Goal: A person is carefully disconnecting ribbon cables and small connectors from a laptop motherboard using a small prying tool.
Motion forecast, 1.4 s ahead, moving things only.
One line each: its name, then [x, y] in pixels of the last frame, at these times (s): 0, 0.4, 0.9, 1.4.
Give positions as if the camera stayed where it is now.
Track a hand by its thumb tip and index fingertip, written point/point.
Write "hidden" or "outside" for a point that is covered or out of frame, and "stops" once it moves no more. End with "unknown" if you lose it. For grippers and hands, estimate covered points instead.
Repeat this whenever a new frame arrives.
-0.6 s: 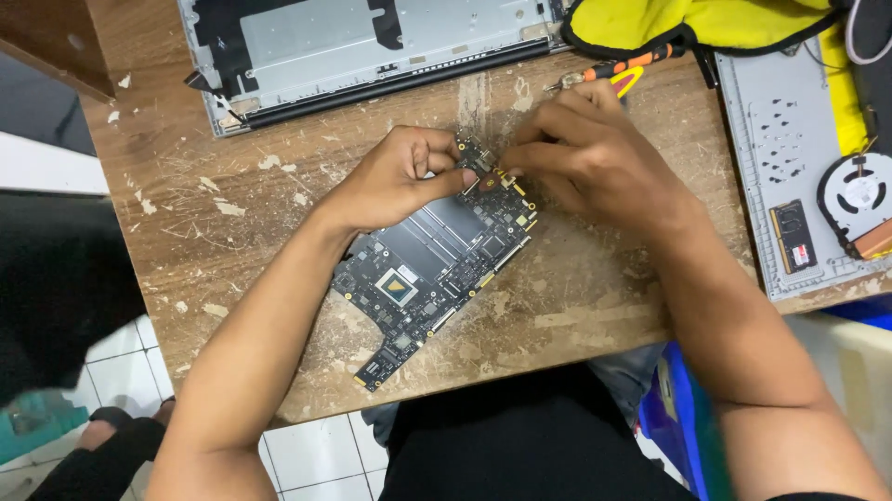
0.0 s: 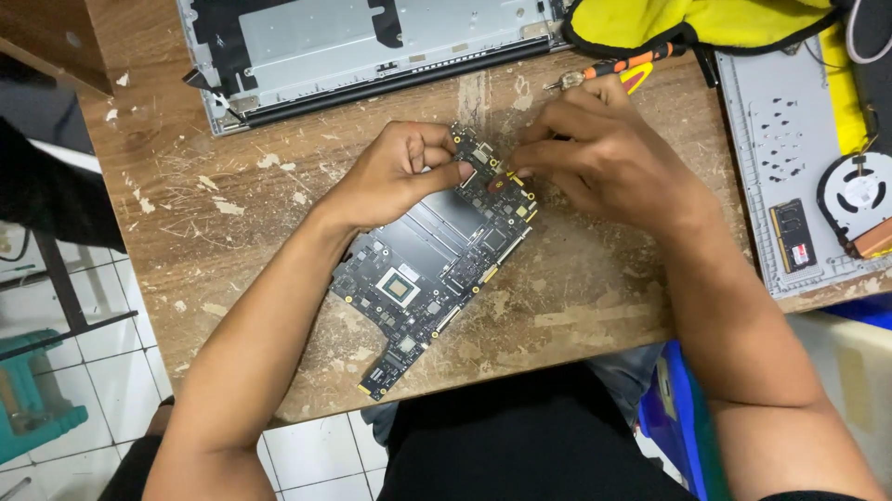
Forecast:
left hand: [473, 173]/[437, 183] [467, 167]/[433, 178] [467, 166]/[434, 177] [470, 165]/[456, 181]
right hand: [526, 162]/[512, 167] [530, 163]/[516, 163] [530, 162]/[524, 154] [540, 138]/[540, 128]

